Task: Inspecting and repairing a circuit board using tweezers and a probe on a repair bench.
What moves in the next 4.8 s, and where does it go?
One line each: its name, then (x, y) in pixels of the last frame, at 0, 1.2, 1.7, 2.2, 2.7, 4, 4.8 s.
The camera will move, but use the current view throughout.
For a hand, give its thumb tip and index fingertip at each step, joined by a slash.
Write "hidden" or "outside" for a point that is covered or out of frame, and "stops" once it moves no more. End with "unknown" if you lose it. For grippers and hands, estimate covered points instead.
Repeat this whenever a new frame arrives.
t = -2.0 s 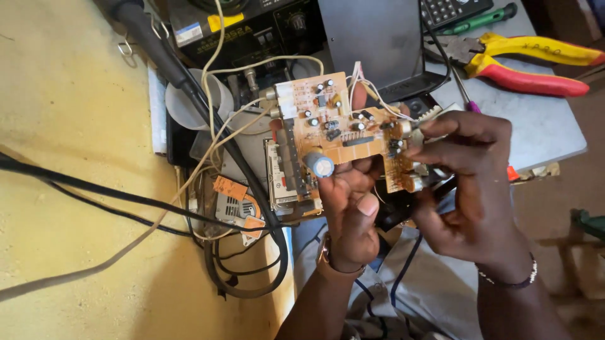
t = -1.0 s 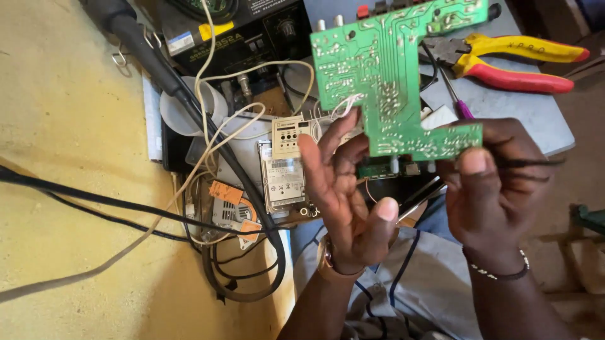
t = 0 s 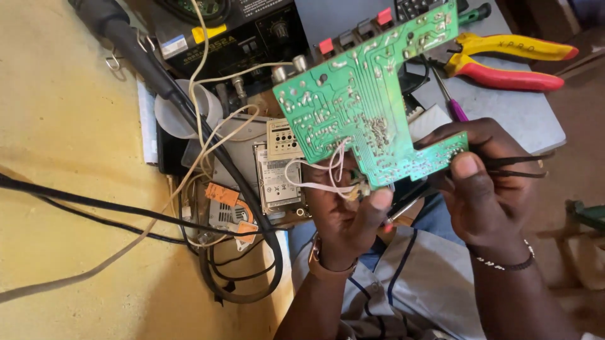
green and tan circuit board: (367, 106) (399, 74) (324, 113) (320, 116) (324, 118) (345, 140) (330, 134)
black curved-tip tweezers: (506, 166) (502, 171) (503, 181) (505, 193) (454, 175) (404, 129) (380, 148)
left hand: (381, 191)/(346, 150) (370, 185)/(344, 149) (367, 181)/(335, 115) (352, 176)/(313, 144) (355, 173)/(320, 126) (364, 193)/(334, 154) (358, 196)/(314, 153)
right hand: (460, 159)/(430, 148) (460, 156)/(442, 137) (417, 162)/(397, 142) (430, 177)/(431, 133) (422, 144)/(433, 142) (395, 136)/(387, 126) (380, 152)/(385, 134)

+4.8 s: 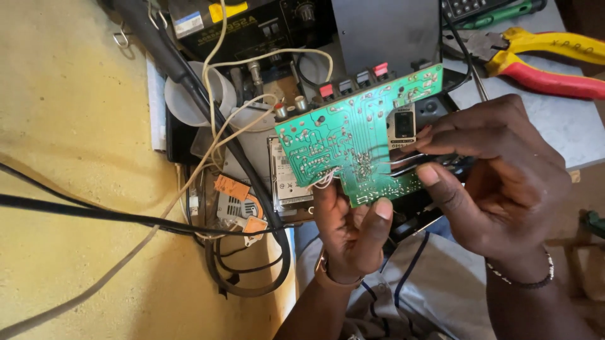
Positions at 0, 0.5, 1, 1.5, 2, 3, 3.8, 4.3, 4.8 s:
green and tan circuit board: (357, 134) (362, 137) (364, 137) (365, 136) (370, 138) (344, 128) (355, 131) stops
black curved-tip tweezers: (421, 159) (421, 161) (420, 161) (417, 158) (424, 165) (427, 132) (410, 143) stops
left hand: (383, 204)/(338, 154) (387, 208)/(345, 158) (386, 207)/(345, 158) (384, 203)/(344, 150) (382, 204)/(349, 165) (371, 187)/(337, 148) (374, 193)/(339, 147) (374, 192)/(338, 142) (373, 193)/(343, 144)
right hand: (422, 164)/(427, 143) (420, 163)/(428, 147) (421, 166)/(429, 146) (415, 163)/(417, 143) (422, 168)/(421, 146) (420, 143)/(425, 117) (416, 149)/(413, 131) stops

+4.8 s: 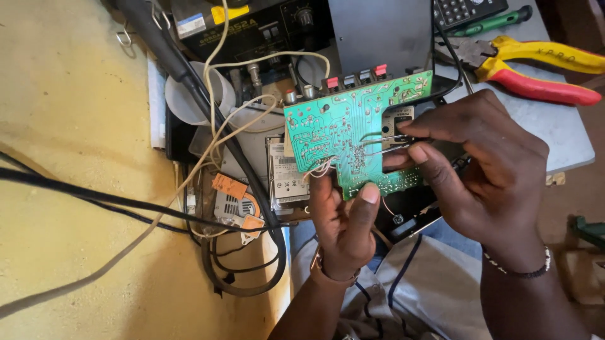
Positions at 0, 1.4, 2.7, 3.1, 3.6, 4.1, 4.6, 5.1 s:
black curved-tip tweezers: (406, 142) (405, 141) (411, 145) (413, 144) (433, 125) (427, 131) (425, 130) (547, 244)
left hand: (369, 190)/(340, 144) (371, 190)/(337, 146) (373, 192)/(341, 152) (373, 193)/(336, 147) (372, 188)/(347, 143) (371, 189)/(334, 145) (374, 192)/(339, 147) (399, 206)/(364, 148)
right hand: (409, 145)/(407, 128) (408, 145)/(407, 133) (419, 140)/(419, 140) (418, 136)/(418, 132) (443, 120)/(440, 116) (427, 134)/(429, 119) (429, 130)/(431, 115) (503, 226)/(510, 175)

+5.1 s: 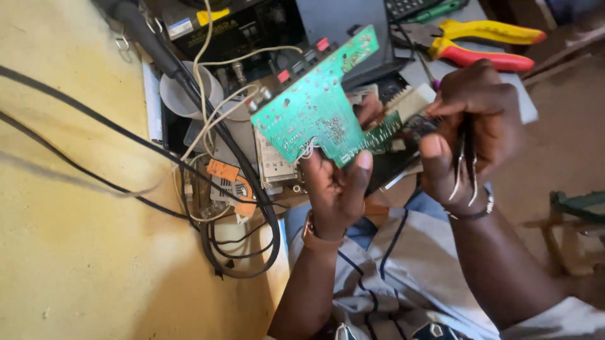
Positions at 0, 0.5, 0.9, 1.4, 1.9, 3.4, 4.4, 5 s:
green and tan circuit board: (321, 109) (338, 125) (335, 106) (342, 116) (347, 117) (353, 113) stops
black curved-tip tweezers: (466, 156) (482, 233) (429, 181) (416, 184) (404, 186) (407, 185) stops
left hand: (365, 158)/(333, 116) (377, 173)/(352, 119) (364, 160)/(334, 127) (375, 169)/(337, 117) (363, 161)/(335, 114) (361, 147)/(352, 105) (353, 150)/(357, 127) (352, 153)/(351, 132)
right hand: (430, 144)/(438, 112) (461, 210)/(426, 173) (417, 167)/(399, 126) (401, 183)/(389, 145) (411, 179)/(387, 145) (391, 158)/(386, 135) stops

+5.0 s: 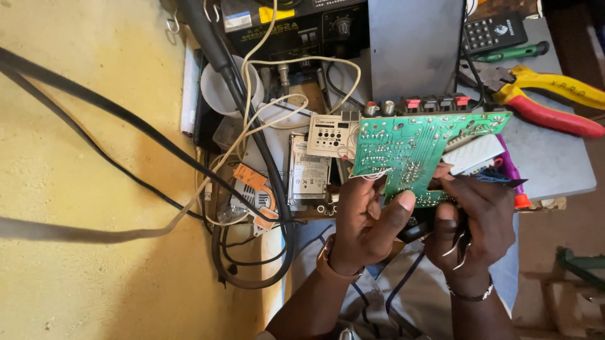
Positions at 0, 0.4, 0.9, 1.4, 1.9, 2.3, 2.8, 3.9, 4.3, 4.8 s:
green and tan circuit board: (416, 153) (418, 151) (415, 153) (404, 147) (403, 146) (408, 145) (403, 147) (383, 142) (390, 140) (410, 151)
black curved-tip tweezers: (460, 242) (461, 241) (461, 242) (459, 240) (533, 265) (482, 176) (464, 174) (459, 166) (485, 151) (475, 155)
left hand: (408, 199)/(407, 173) (413, 196)/(427, 171) (407, 198)/(405, 183) (404, 190)/(359, 135) (407, 186)/(328, 130) (408, 184)/(336, 125) (406, 183)/(333, 122) (391, 196)/(362, 182) (397, 195)/(355, 156) (420, 212)/(359, 140)
right hand: (447, 209)/(445, 181) (447, 209)/(444, 183) (448, 208)/(444, 182) (446, 208)/(439, 179) (503, 219)/(486, 176) (478, 183)/(445, 173) (457, 179)/(443, 151) (452, 167)/(463, 151) (442, 158)/(462, 143) (427, 175)/(443, 167)

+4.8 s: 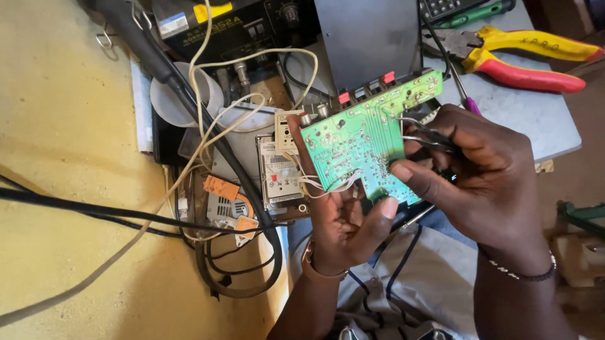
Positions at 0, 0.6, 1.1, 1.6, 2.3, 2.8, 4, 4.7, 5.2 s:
green and tan circuit board: (371, 144) (380, 142) (381, 147) (379, 146) (359, 134) (346, 136) (338, 148) (386, 161) (392, 198)
black curved-tip tweezers: (437, 140) (438, 136) (449, 131) (446, 133) (433, 114) (437, 121) (411, 175) (477, 198) (541, 220)
left hand: (390, 206)/(318, 138) (397, 209)/(323, 130) (396, 209)/(316, 142) (392, 208)/(312, 142) (333, 208)/(306, 156) (360, 209)/(333, 199) (351, 188)/(309, 157) (391, 188)/(369, 148) (374, 195)/(369, 161)
right hand: (390, 167)/(406, 156) (400, 141)/(441, 176) (423, 134)/(420, 147) (429, 138)/(420, 138) (452, 136)/(440, 115) (453, 140)/(441, 124) (385, 217)/(395, 167) (408, 183)/(430, 176) (499, 235)/(495, 125)

